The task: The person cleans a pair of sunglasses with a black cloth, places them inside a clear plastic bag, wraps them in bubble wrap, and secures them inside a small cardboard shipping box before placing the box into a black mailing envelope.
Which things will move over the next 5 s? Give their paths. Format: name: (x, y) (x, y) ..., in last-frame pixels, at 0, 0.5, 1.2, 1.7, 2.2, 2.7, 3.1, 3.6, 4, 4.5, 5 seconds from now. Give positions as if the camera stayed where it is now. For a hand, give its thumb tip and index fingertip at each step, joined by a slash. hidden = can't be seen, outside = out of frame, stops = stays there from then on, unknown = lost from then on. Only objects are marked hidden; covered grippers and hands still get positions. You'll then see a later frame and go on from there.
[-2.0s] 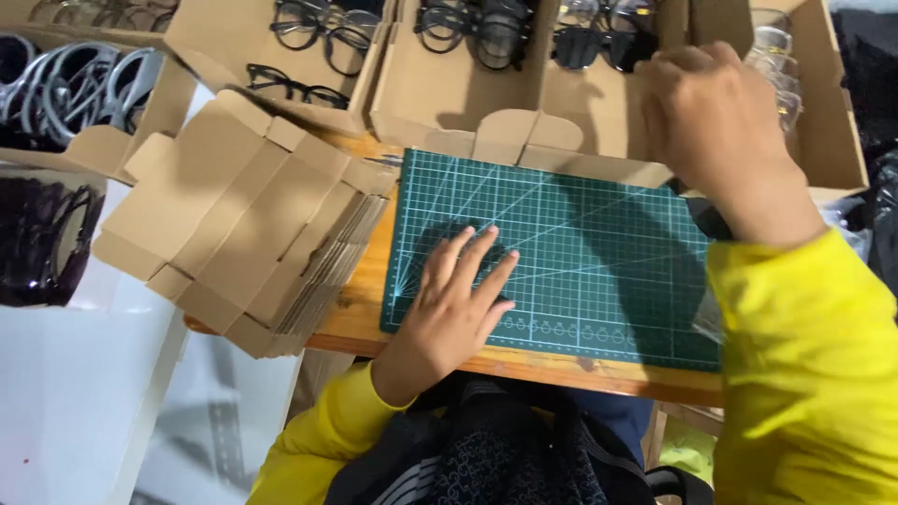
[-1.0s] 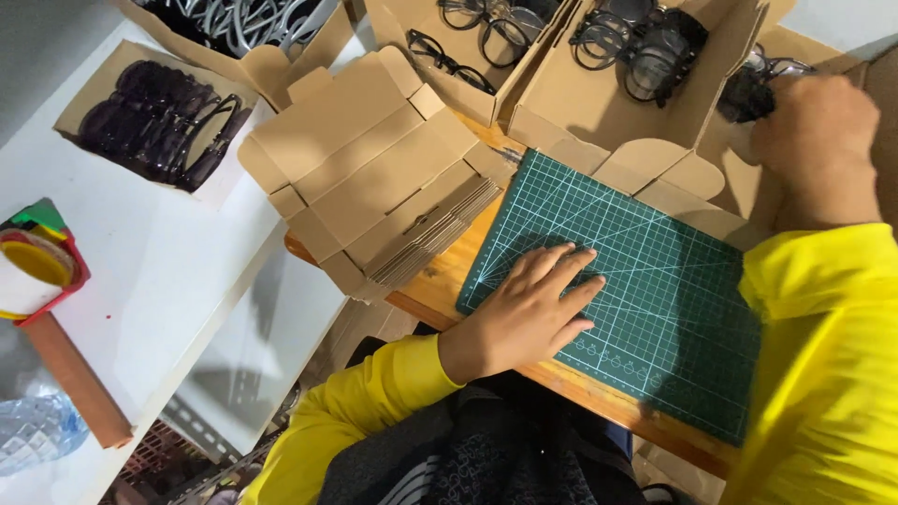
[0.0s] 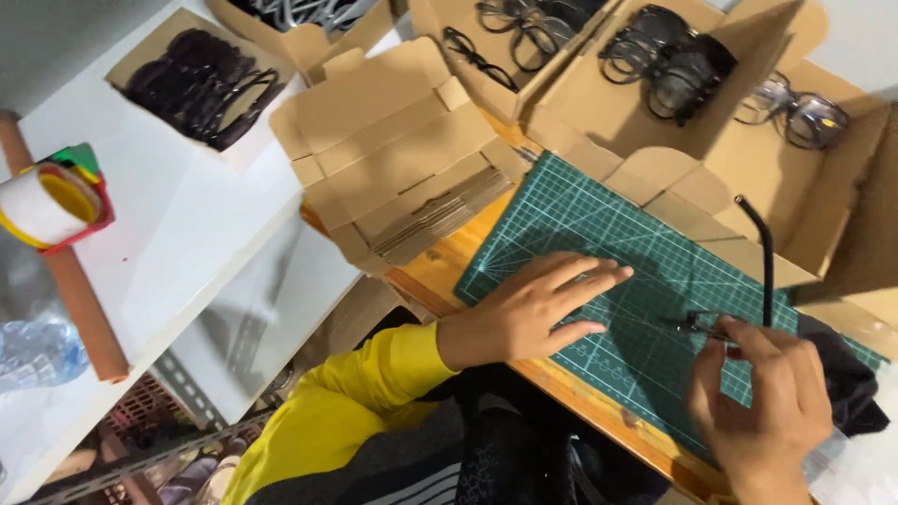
black sunglasses: (737, 330) (721, 384) (714, 343) (675, 303) (650, 282) (669, 284) (658, 299) (682, 303) (709, 317) (695, 306) (699, 291)
left hand: (603, 330)/(628, 270) (642, 304)/(648, 215) (623, 288)/(637, 283) (618, 276)/(638, 278) (586, 246)/(607, 243) (594, 259)/(620, 250) (595, 257)/(622, 253) (622, 264)/(640, 262) (641, 268)/(646, 259) (638, 264)/(647, 259) (637, 274)/(664, 275)
right hand: (728, 334)/(730, 331) (731, 378)/(755, 382) (787, 383)/(757, 356) (707, 312)/(723, 296) (747, 312)/(761, 312) (762, 314)/(774, 312) (770, 333)/(809, 316) (792, 353)/(799, 342) (880, 349)/(836, 312) outside (840, 375)/(877, 377)

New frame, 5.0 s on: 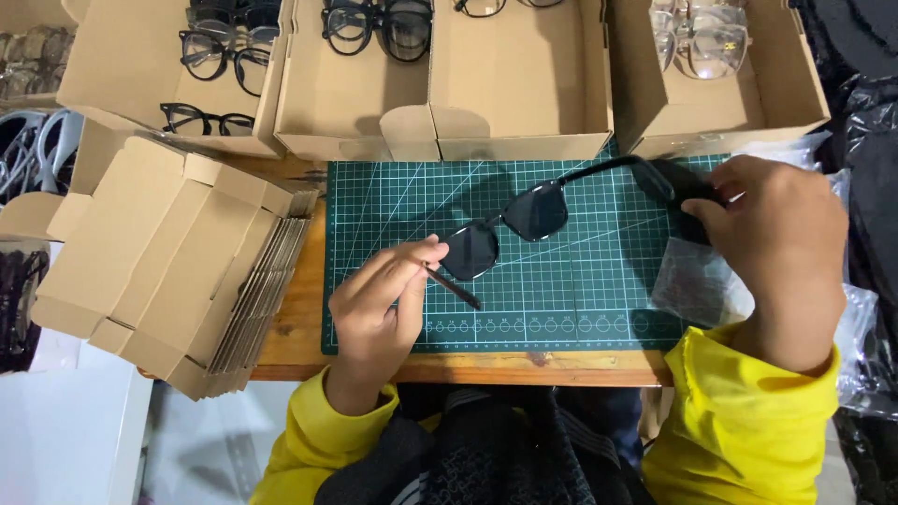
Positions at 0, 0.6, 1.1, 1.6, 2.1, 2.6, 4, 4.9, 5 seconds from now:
black sunglasses: (501, 229) (483, 215) (483, 220) (488, 218) (513, 225) (543, 231) (528, 239) (501, 224) (505, 220)
black cleaning cloth: (683, 196) (600, 252) (596, 242) (633, 219) (586, 210) (585, 220) (562, 240) (564, 205) (563, 223)
left hand: (421, 261)/(439, 250) (407, 256)/(421, 244) (406, 259)/(421, 247) (410, 263)/(426, 251) (459, 280)/(463, 275) (485, 302)/(504, 301) (448, 272)/(461, 261) (390, 220)/(404, 205) (400, 213)/(410, 197)
right hand: (689, 203)/(717, 185) (643, 188)/(658, 185) (608, 211)/(638, 219) (674, 154)/(654, 200) (651, 171)/(651, 197) (599, 197)/(630, 193) (596, 205)/(614, 179) (610, 194)/(623, 177) (621, 185)/(628, 175)

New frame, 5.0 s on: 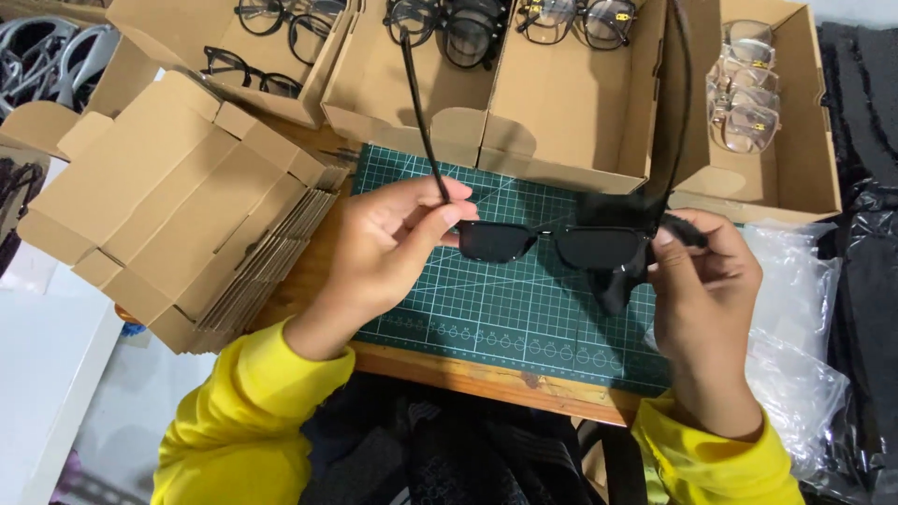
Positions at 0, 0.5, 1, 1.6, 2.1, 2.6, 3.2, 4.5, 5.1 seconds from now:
black sunglasses: (547, 241) (518, 211) (520, 262) (538, 279) (528, 246) (525, 250) (546, 256) (521, 259) (532, 267)
black cleaning cloth: (627, 255) (589, 256) stops
left hand: (454, 211)/(466, 198) (428, 212)/(439, 189) (450, 267)/(464, 257) (453, 249)/(464, 231) (422, 232)/(432, 230) (414, 233)/(438, 218) (520, 332)/(519, 311) (446, 228)/(467, 195) (430, 213)/(452, 179)
right hand: (660, 233)/(668, 224) (602, 256)/(606, 222) (602, 248)/(607, 215) (616, 251)/(651, 207) (623, 252)/(599, 228) (625, 260)/(605, 230) (602, 326)/(623, 258) (647, 280)/(673, 248) (637, 253)/(612, 231)

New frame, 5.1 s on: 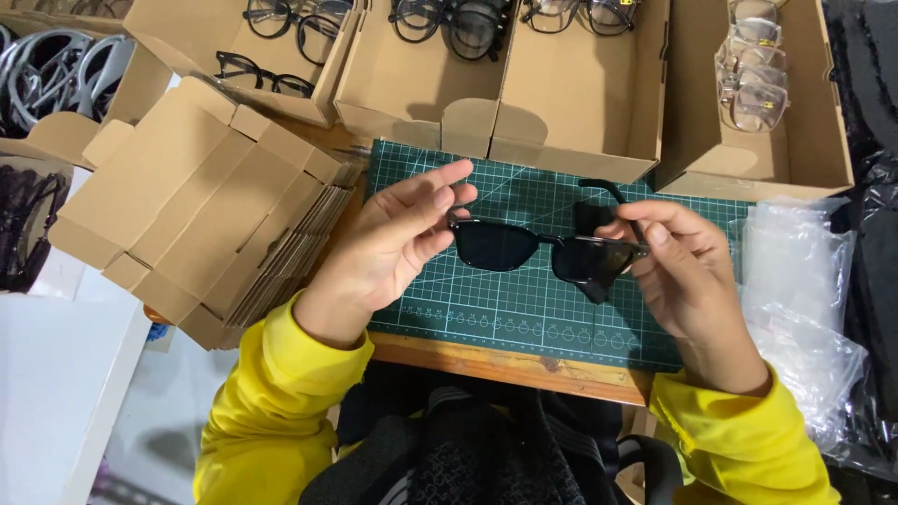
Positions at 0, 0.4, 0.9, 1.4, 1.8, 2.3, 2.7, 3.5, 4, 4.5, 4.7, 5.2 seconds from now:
black sunglasses: (547, 250) (563, 270) (541, 245) (554, 222) (512, 204) (536, 233) (531, 223) (536, 223) (506, 213) (521, 224) (532, 229) (540, 241)
black cleaning cloth: (596, 241) (596, 241) (596, 241) (596, 241) (596, 241) (622, 215) (643, 242) (610, 260) (564, 245) (561, 256) (590, 249) (612, 235)
left hand: (446, 201)/(464, 167) (473, 239)/(488, 197) (529, 271)/(521, 220) (526, 297)/(537, 293) (464, 282)/(479, 288) (483, 311)/(495, 298) (488, 310)/(486, 303) (499, 309)/(502, 300) (488, 318)/(487, 303) (485, 326)/(490, 300) (485, 332)/(497, 307) (496, 344)/(506, 320)
right hand: (650, 230)/(624, 211) (680, 242)/(686, 220) (592, 305)/(604, 276) (537, 316)/(541, 304) (642, 215)/(645, 188) (654, 199)/(666, 222) (668, 203)/(689, 225) (612, 251)/(645, 197) (610, 241)/(605, 222) (561, 247)/(563, 229) (622, 221)/(621, 222) (665, 196)/(653, 220)

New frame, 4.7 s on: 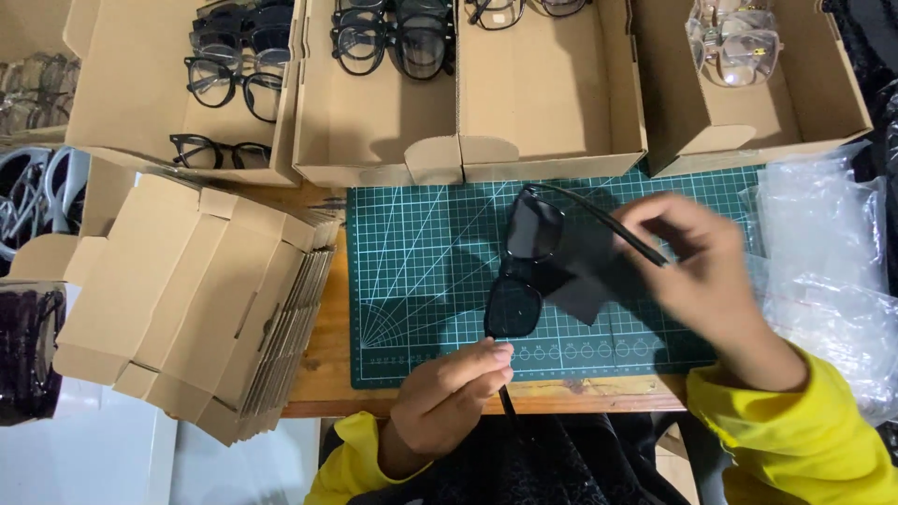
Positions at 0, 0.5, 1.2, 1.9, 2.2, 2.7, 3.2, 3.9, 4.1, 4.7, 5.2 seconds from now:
black sunglasses: (519, 267) (530, 278) (557, 286) (566, 284) (571, 288) stops
black cleaning cloth: (586, 272) (608, 249) (580, 263) (609, 261) (619, 250) (598, 263) (626, 240) (628, 247) (615, 257) (602, 265) (619, 248)
left hand: (492, 388)/(498, 359) (506, 397)/(510, 373) (532, 408)/(547, 383) (516, 348)/(516, 349) (527, 360)/(534, 353) (532, 367)/(540, 354) stops
right hand: (616, 233)/(615, 234) (657, 195)/(650, 221) (611, 271)/(617, 277) (623, 248)/(666, 232) (622, 238)/(685, 220) (600, 257)/(640, 177) (615, 237)/(654, 158) (617, 238)/(658, 161) (604, 257)/(645, 168) (598, 266)/(612, 179) (615, 246)/(640, 163)

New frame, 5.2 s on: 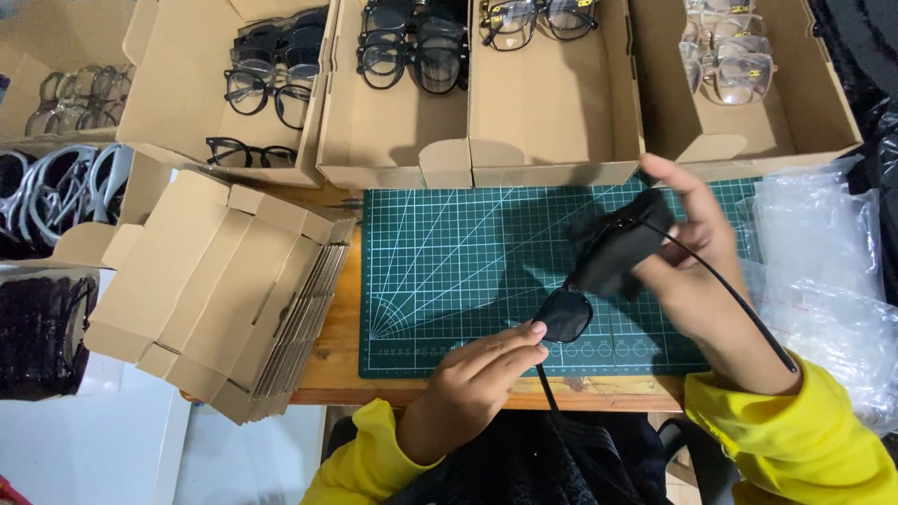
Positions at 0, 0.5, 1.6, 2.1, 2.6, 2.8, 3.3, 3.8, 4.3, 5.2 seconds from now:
black cleaning cloth: (617, 241) (621, 237) (606, 259) (630, 241) (608, 256) (629, 239) (599, 259) (629, 244) (605, 269) (613, 259)
right hand: (614, 241)/(638, 165) (609, 239)/(639, 161) (602, 259)/(625, 168) (616, 244)/(643, 174) (600, 259)/(622, 178) (614, 237)/(641, 177) (592, 256)/(610, 186) (618, 240)/(638, 180) (600, 268)/(613, 191) (607, 253)/(626, 185)

